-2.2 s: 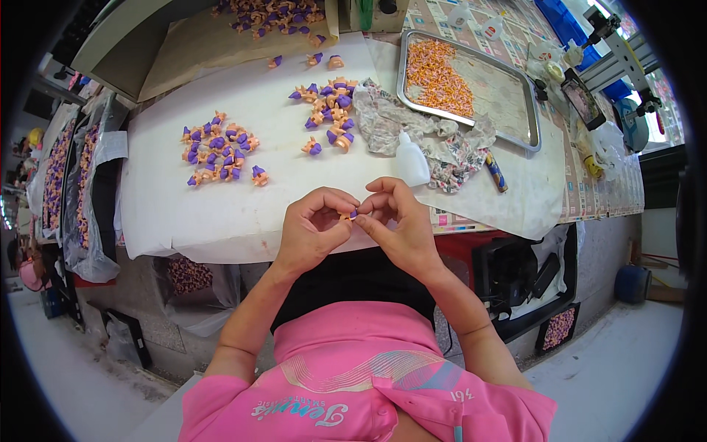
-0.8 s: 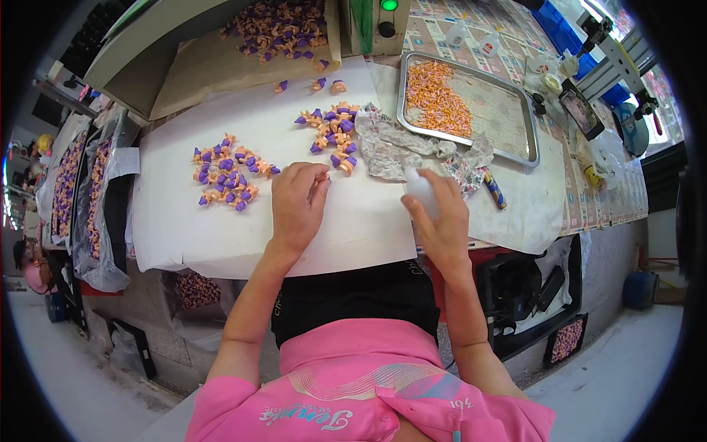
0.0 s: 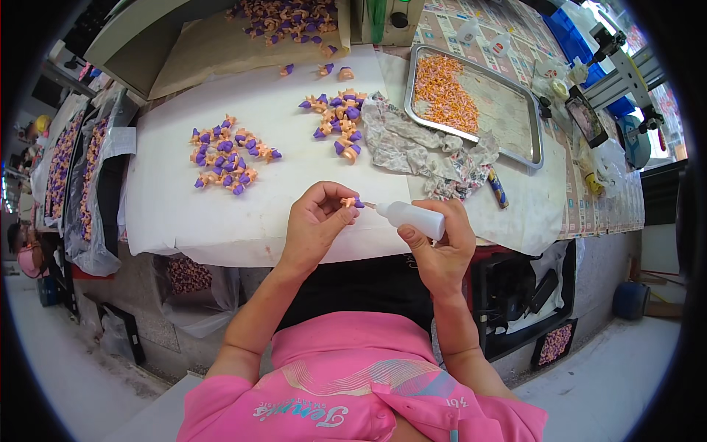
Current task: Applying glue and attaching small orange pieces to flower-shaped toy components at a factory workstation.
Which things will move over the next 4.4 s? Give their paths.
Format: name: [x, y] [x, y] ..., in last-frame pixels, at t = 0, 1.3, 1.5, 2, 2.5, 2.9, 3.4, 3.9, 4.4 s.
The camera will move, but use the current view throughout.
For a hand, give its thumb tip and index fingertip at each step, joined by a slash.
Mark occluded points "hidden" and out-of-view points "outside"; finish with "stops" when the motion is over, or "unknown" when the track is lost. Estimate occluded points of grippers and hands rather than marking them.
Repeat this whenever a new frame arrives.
white plastic glue bottle: [414, 219] [419, 178] [416, 169] stops
purple and peach toy figure: [353, 203] [363, 202] [366, 201] [367, 200] [358, 206] [347, 204] [339, 211] [344, 216] [347, 220]
tiny orange piece: hidden hidden hidden hidden hidden [368, 177] [361, 194] [354, 210] [348, 224]
left hand: [355, 210]/[353, 195] [369, 206]/[368, 193] [376, 204]/[374, 192] [377, 203]/[374, 191] [363, 209]/[361, 195] [348, 210]/[345, 196] [337, 217]/[336, 205] [343, 220]/[341, 207] [344, 226]/[344, 214]
right hand: [396, 229]/[417, 207] [425, 181]/[441, 180] [430, 169]/[445, 168] [458, 105]/[458, 100] [427, 98]/[429, 98] [377, 178]/[377, 174] [347, 213]/[348, 201] [351, 221]/[357, 213] [353, 225]/[365, 222]

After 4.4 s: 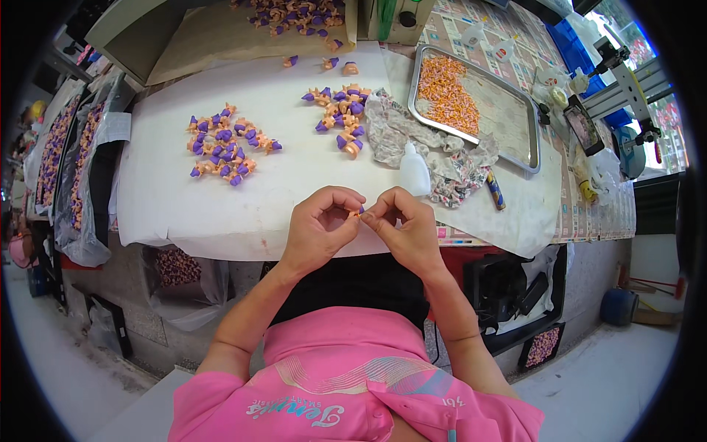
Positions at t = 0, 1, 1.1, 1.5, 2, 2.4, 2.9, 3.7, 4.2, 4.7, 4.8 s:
white plastic glue bottle: [414, 171] [414, 171] [414, 171] [414, 171] [415, 165] [435, 167] [428, 210] [422, 216] [424, 218] [425, 172] [420, 166]
purple and peach toy figure: [357, 212] [353, 215] [352, 215] [329, 200] [292, 176] [264, 158] stops
purple and peach toy figure: [345, 141] [345, 141] [345, 141] [345, 141] [345, 141] [344, 142] [353, 191] [359, 195] stops
left hand: [356, 218]/[356, 206] [357, 226]/[356, 210] [356, 226]/[354, 210] [336, 206]/[335, 194] [310, 155]/[316, 138] [352, 147]/[364, 127] [373, 192]/[368, 176] [374, 199]/[369, 184] [374, 199]/[369, 184] [386, 196]/[381, 182] [390, 194]/[385, 179]
right hand: [365, 217]/[377, 215] [367, 220]/[370, 209] [365, 219]/[369, 208] [386, 206]/[390, 196] [414, 171]/[437, 150] [435, 170]/[453, 148] [422, 216]/[443, 194] [415, 222]/[433, 203] [420, 221]/[438, 203] [435, 170]/[455, 172] [435, 163]/[454, 166]

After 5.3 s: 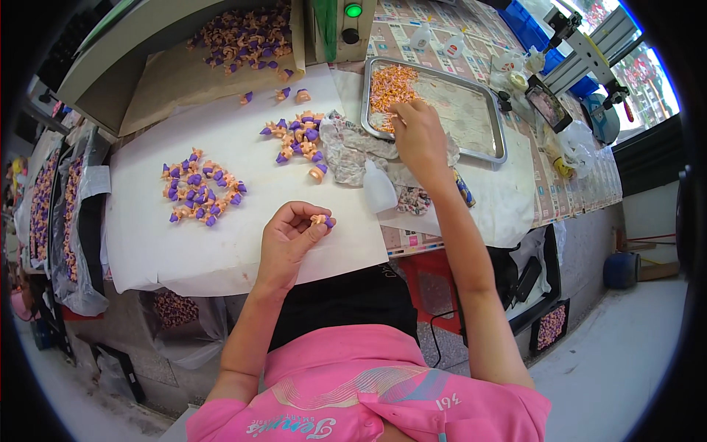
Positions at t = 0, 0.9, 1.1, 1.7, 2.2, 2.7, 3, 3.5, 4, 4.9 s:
purple and peach toy figure: [322, 223] [316, 228] [311, 229] [301, 232] [304, 232] [309, 237] [309, 238] [313, 240] [316, 245] [317, 236]
tiny orange piece: hidden [384, 126] [352, 176] hidden hidden hidden [314, 241] [316, 244] [317, 248] [320, 241]
right hand: [396, 117]/[394, 107] [387, 129]/[386, 125] [358, 174]/[356, 169] [315, 235]/[314, 227] [316, 235]/[315, 229] [321, 243]/[320, 237] [321, 245]/[321, 239] [323, 246]/[324, 240] [323, 249]/[326, 244] [326, 245]/[326, 234]

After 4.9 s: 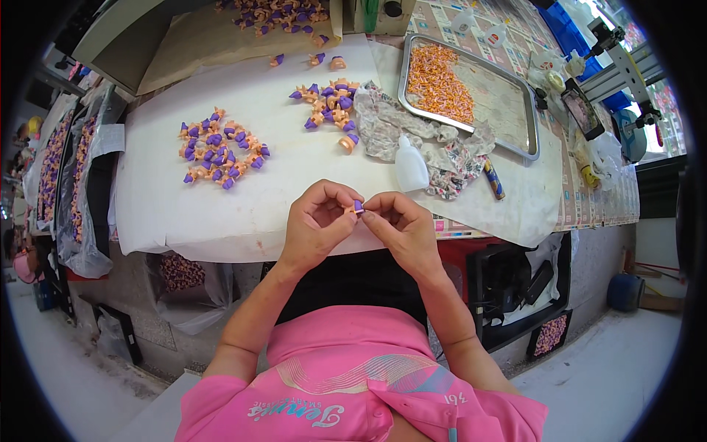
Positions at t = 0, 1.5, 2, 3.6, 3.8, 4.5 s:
white plastic glue bottle: [411, 167] [423, 168] [432, 214] [425, 214] [425, 185] [415, 168]
purple and peach toy figure: [356, 208] [252, 174] stops
purple and peach toy figure: [348, 141] [355, 148] [354, 194] [355, 200] stops
left hand: [353, 214]/[349, 203] [357, 158]/[361, 145] [362, 203]/[365, 189] [359, 209]/[359, 192] [365, 206]/[365, 191] [373, 204]/[375, 189]
right hand: [366, 219]/[366, 207] [422, 176]/[440, 155] [422, 224]/[442, 199] [415, 222]/[432, 204] [428, 192]/[445, 184] [463, 103]/[460, 92]

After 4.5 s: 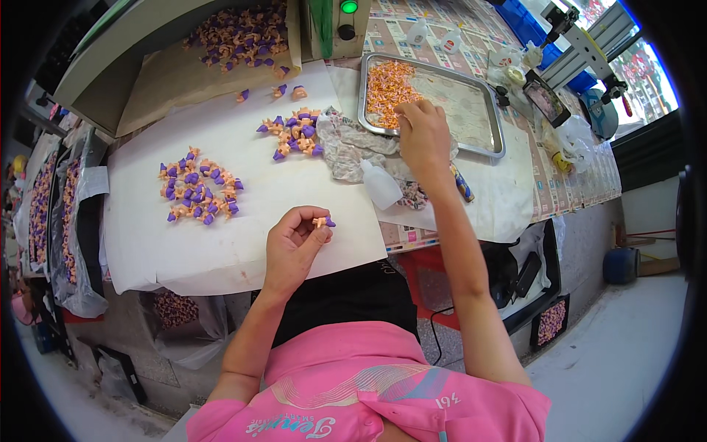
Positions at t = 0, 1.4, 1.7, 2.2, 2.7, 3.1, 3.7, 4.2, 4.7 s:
white plastic glue bottle: [381, 186] [381, 186] [381, 186] [381, 186] [381, 186] [381, 186] [379, 185] [395, 191] [401, 214]
purple and peach toy figure: [324, 222] [315, 227] [316, 229] [319, 233] [319, 238] [317, 237] [246, 199] [248, 193] [249, 187]
purple and peach toy figure: [281, 152] [281, 152] [281, 152] [281, 152] [281, 152] [281, 152] [281, 152] [283, 161] [328, 213]
left hand: [326, 228]/[326, 214] [308, 237]/[309, 224] [308, 239]/[309, 224] [309, 242]/[310, 227] [307, 247]/[309, 233] [303, 247]/[306, 233] [247, 204]/[250, 193] [282, 170]/[280, 157] [324, 217]/[321, 205]
right hand: [404, 120]/[399, 110] [316, 235]/[320, 226] [314, 236]/[321, 227] [316, 237]/[328, 232] [315, 242]/[328, 234] [316, 240]/[322, 226] [374, 195]/[387, 180] [388, 202]/[401, 184] [388, 219]/[397, 203]

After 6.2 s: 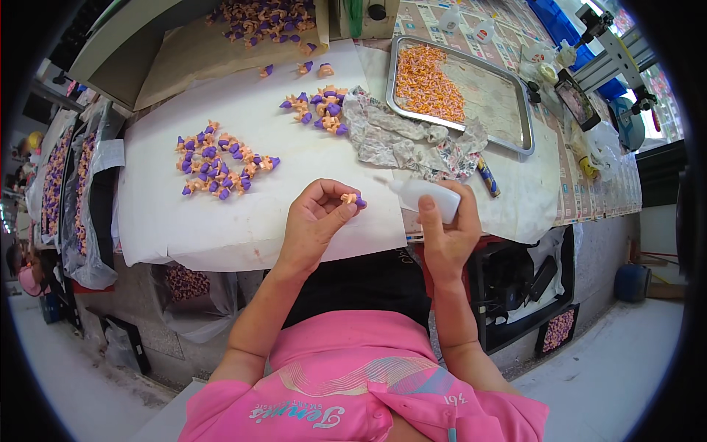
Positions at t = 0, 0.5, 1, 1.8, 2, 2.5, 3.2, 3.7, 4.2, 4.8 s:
white plastic glue bottle: [428, 199] [411, 159] [400, 165] stops
purple and peach toy figure: [353, 200] [360, 199] [358, 203] [349, 203] [350, 204] [345, 207] [353, 212] [350, 219] [351, 220] [333, 212]
tiny orange piece: hidden hidden hidden [369, 187] [360, 210] [346, 210] [351, 216] [347, 223] [346, 225] hidden
left hand: [354, 205]/[351, 192] [366, 199]/[361, 187] [358, 206]/[355, 194] [347, 208]/[344, 196] [348, 210]/[344, 196] [341, 212]/[339, 200] [347, 223]/[345, 203] [345, 229]/[341, 215] [343, 232]/[342, 220] [334, 220]/[328, 208]
right hand: [418, 199]/[432, 188] [417, 160]/[430, 154] [426, 96]/[424, 91] [385, 184]/[383, 178] [363, 211]/[363, 206] [352, 211]/[352, 207] [356, 219]/[360, 212] [353, 226]/[357, 222] [351, 229]/[356, 224] [371, 225]/[372, 218]

